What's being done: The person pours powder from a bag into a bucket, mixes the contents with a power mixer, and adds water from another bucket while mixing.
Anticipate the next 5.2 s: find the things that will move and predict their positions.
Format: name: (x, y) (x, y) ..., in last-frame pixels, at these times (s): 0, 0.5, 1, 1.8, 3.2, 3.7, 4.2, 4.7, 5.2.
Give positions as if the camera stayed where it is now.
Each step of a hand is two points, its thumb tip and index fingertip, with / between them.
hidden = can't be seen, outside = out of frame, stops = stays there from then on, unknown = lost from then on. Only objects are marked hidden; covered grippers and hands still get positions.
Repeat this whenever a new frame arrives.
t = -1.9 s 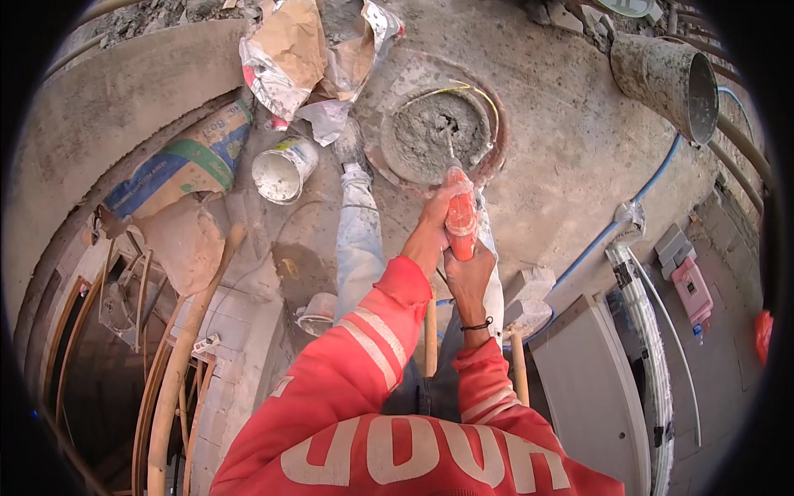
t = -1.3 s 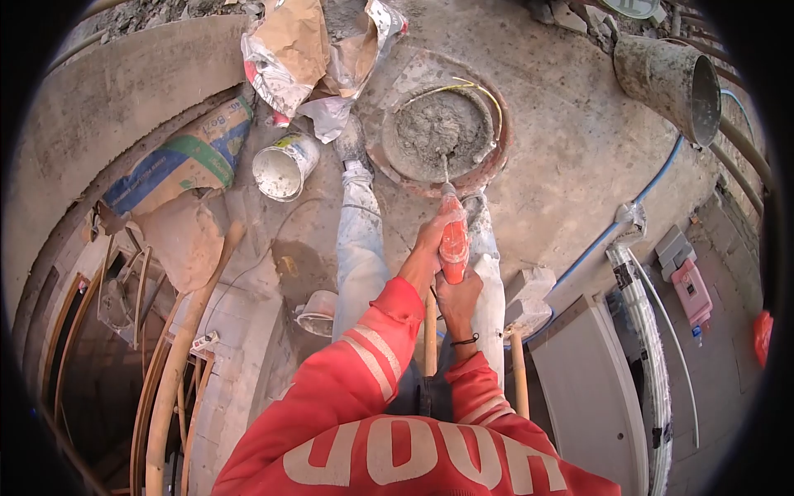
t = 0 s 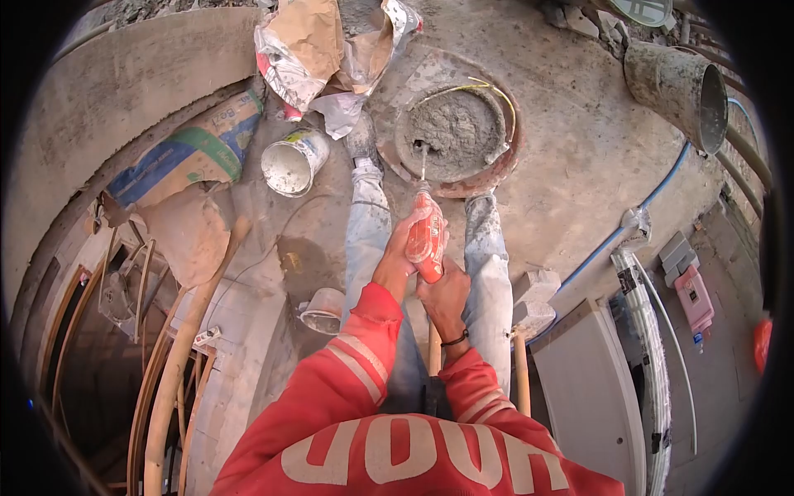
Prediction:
orange power mixer with paddle: (426, 233) (445, 222) (456, 228) (453, 230) (465, 206) (488, 219) (477, 226) (484, 210) (471, 200)
left hand: (424, 211)/(437, 213) (450, 198)/(453, 198) (460, 205)/(464, 208) (455, 202)/(461, 208) (468, 179)/(468, 184) (498, 195)/(493, 200) (488, 201)/(485, 206) (491, 179)/(489, 187) (478, 169)/(474, 174)
right hand: (421, 268)/(434, 266) (437, 257)/(446, 250) (446, 261)/(455, 254) (447, 263)/(454, 257) (454, 240)/(463, 231) (471, 251)/(474, 249) (467, 260)/(473, 255) (478, 246)/(483, 242) (464, 238)/(473, 232)

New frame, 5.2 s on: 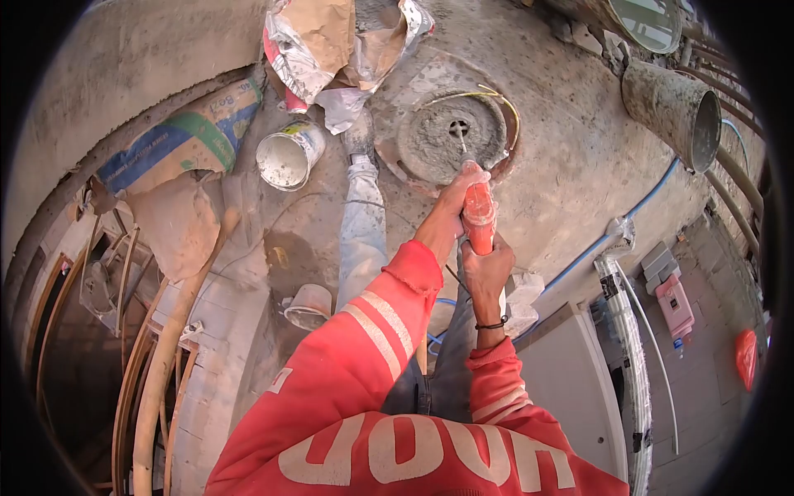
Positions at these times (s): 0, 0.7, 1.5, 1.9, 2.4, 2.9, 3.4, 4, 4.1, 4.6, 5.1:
orange power mixer with paddle: (478, 205) (481, 200) (515, 209) (500, 224) (492, 231) (493, 230) (489, 229) (483, 229) (483, 229) (477, 228) (474, 228)
left hand: (487, 175)/(480, 179) (486, 168)/(481, 171) (518, 183)/(504, 184) (510, 223)/(486, 222) (509, 236)/(480, 236) (510, 237)/(479, 239) (502, 235)/(474, 238) (495, 232)/(470, 238) (493, 231)/(472, 237) (488, 229)/(474, 234) (485, 228)/(470, 234)
right hand: (470, 241)/(478, 235) (477, 234)/(484, 228) (495, 237)/(496, 242) (496, 248)/(495, 237) (488, 266)/(487, 255) (484, 271)/(483, 260) (481, 272)/(478, 260) (479, 271)/(476, 258) (476, 271)/(474, 257) (465, 269)/(466, 258) (466, 268)/(465, 259)

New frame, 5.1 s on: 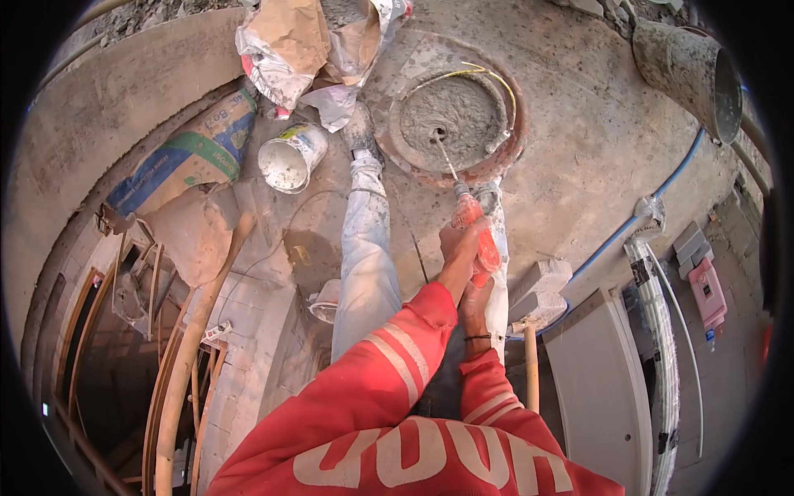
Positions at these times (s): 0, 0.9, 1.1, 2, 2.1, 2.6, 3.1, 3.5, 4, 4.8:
orange power mixer with paddle: (474, 219) (475, 220) (476, 220) (471, 226) (467, 228) (449, 213) (457, 203) (485, 203) (495, 222) (457, 219)
left hand: (485, 219)/(472, 226) (487, 221)/(476, 224) (488, 221)/(476, 225) (478, 216)/(469, 222) (474, 212)/(466, 218) (452, 186)/(452, 190) (457, 172)/(459, 175) (491, 173)/(486, 174) (501, 202)/(495, 207) (464, 193)/(463, 197)
right hand: (464, 265)/(465, 254) (464, 268)/(466, 256) (465, 268)/(468, 255) (455, 267)/(458, 261) (451, 267)/(454, 261) (439, 253)/(445, 245) (447, 241)/(454, 233) (471, 241)/(473, 232) (475, 260)/(475, 259) (444, 258)/(445, 261)

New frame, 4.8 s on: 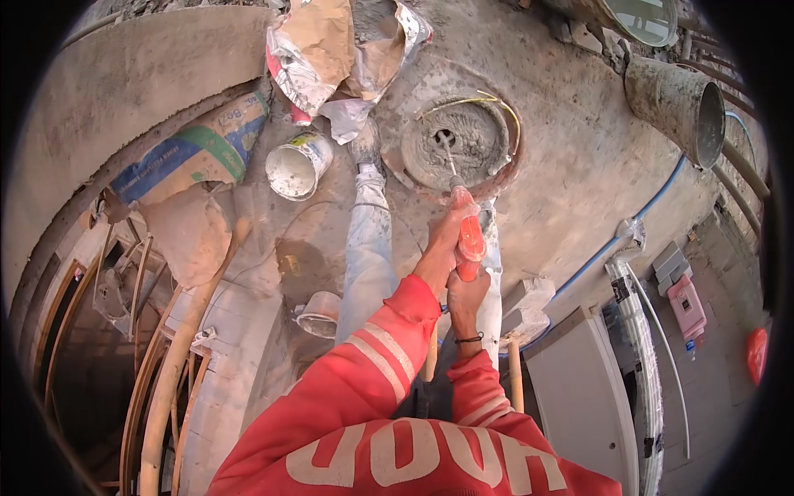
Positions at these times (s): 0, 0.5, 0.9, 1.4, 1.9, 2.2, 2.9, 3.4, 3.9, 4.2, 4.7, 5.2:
orange power mixer with paddle: (468, 232) (463, 239) (456, 241) (455, 236) (457, 217) (471, 207) (490, 224) (462, 225) (456, 234) (458, 230) (456, 224) (479, 213)
left hand: (475, 208)/(471, 213) (465, 217)/(465, 220) (458, 215)/(461, 222) (458, 209)/(462, 217) (457, 188)/(464, 193) (471, 178)/(473, 184) (494, 197)/(493, 202) (463, 196)/(465, 203) (459, 206)/(464, 215) (459, 205)/(462, 210) (459, 194)/(464, 202) (481, 183)/(478, 189)
right hand: (456, 266)/(456, 269) (449, 275)/(453, 269) (444, 274)/(453, 265) (447, 270)/(456, 263) (456, 254)/(464, 247) (469, 244)/(476, 243) (478, 259)/(482, 259) (453, 263)/(458, 257) (449, 269)/(456, 261) (452, 267)/(461, 260) (451, 260)/(461, 254) (473, 251)/(478, 246)

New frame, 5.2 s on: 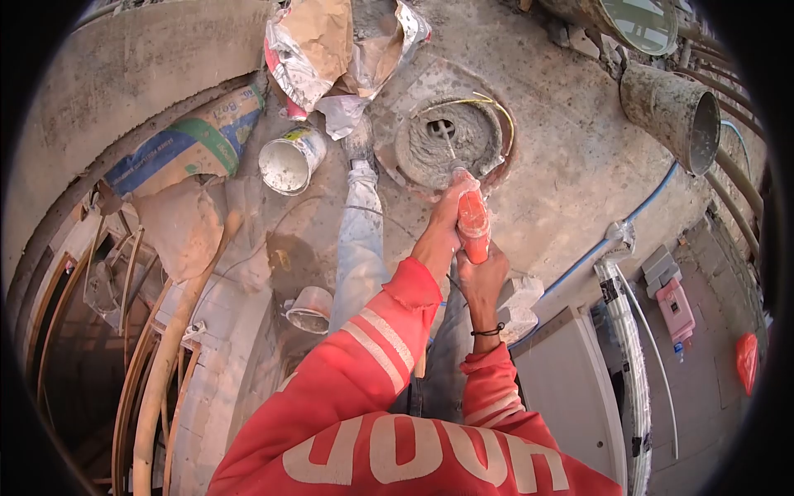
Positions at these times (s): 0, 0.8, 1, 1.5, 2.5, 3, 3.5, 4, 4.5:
orange power mixer with paddle: (471, 212) (470, 221) (469, 221) (466, 223) (461, 235) (457, 234) (453, 227) (448, 217) (463, 208)
left hand: (474, 183)/(471, 189) (474, 192)/(473, 198) (472, 191)/(469, 197) (470, 192)/(468, 198) (464, 206)/(466, 215) (458, 207)/(460, 214) (452, 197)/(457, 205) (447, 184)/(453, 194) (461, 174)/(465, 183)
right hand: (464, 249)/(470, 244) (459, 256)/(465, 250) (457, 256)/(462, 250) (457, 259)/(462, 258) (453, 269)/(460, 265) (448, 268)/(455, 262) (447, 264)/(453, 256) (443, 254)/(452, 244) (458, 246)/(464, 240)

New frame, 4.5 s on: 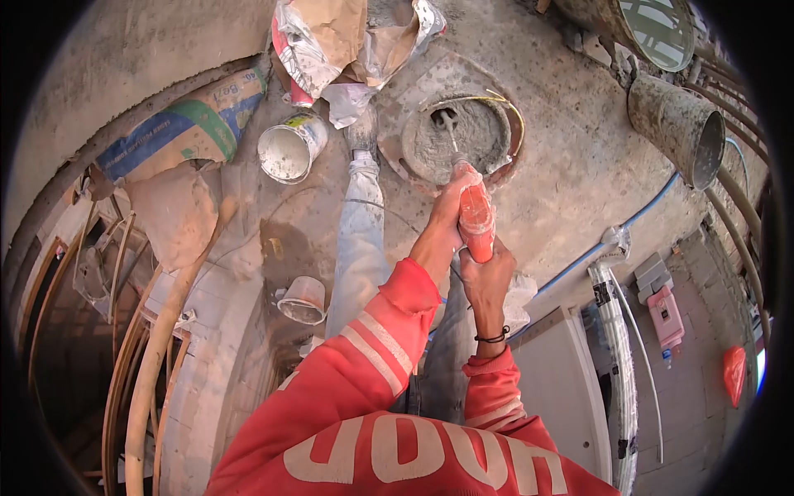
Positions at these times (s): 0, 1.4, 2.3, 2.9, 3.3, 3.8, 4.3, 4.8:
orange power mixer with paddle: (475, 208) (434, 231) (435, 242) (451, 234) (449, 225) (440, 209) (428, 205) (428, 203)
left hand: (475, 174)/(477, 182) (437, 262)/(436, 243) (434, 282)/(431, 267) (452, 266)/(444, 250) (448, 264)/(440, 246) (430, 249)/(425, 218) (419, 246)/(412, 219) (419, 236)/(409, 212)
right hand: (469, 248)/(474, 241) (459, 278)/(459, 260) (436, 201)/(438, 206) (447, 189)/(448, 191) (446, 181)/(447, 185) (443, 164)/(441, 166) (435, 162)/(431, 162) (438, 159)/(434, 161)

